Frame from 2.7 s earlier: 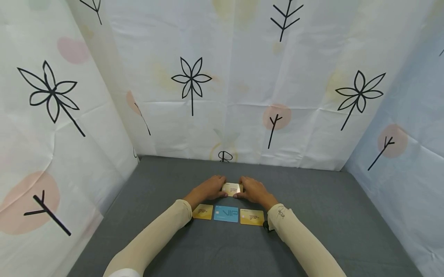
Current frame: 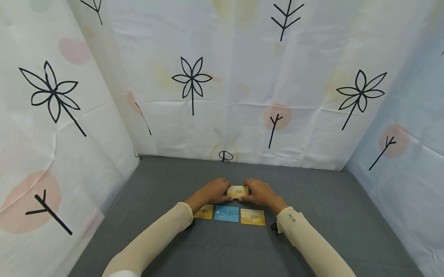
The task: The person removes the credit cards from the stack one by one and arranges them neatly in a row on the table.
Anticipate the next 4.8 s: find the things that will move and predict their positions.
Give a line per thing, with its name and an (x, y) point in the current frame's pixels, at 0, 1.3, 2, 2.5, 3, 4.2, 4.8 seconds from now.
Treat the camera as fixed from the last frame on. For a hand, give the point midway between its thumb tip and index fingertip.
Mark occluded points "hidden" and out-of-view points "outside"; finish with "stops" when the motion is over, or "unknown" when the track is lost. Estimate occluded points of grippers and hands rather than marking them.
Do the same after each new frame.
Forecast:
yellow credit card: (237, 192) (242, 195) (246, 197) (248, 198) (250, 200) (256, 205) (258, 207)
left hand: (231, 194) (235, 197) (238, 200) (240, 202) (242, 203) (247, 209) (249, 211)
right hand: (240, 195) (245, 198) (249, 201) (251, 202) (253, 203) (260, 209) (262, 210)

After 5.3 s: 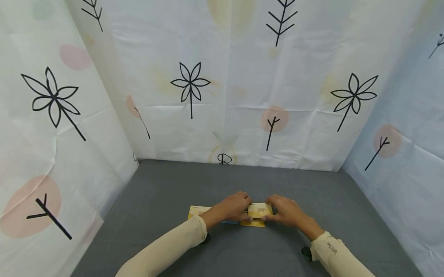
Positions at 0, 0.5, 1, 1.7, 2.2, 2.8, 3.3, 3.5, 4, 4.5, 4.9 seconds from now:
yellow credit card: (260, 210) (262, 211) (264, 212) (268, 214) (271, 216) (274, 217) (275, 218) (276, 218) (278, 219) stops
left hand: (251, 213) (253, 215) (255, 216) (259, 217) (261, 219) (264, 221) (265, 221) (267, 222) stops
right hand: (264, 214) (266, 215) (267, 216) (272, 218) (274, 220) (277, 221) (278, 221) (279, 222) (281, 222) stops

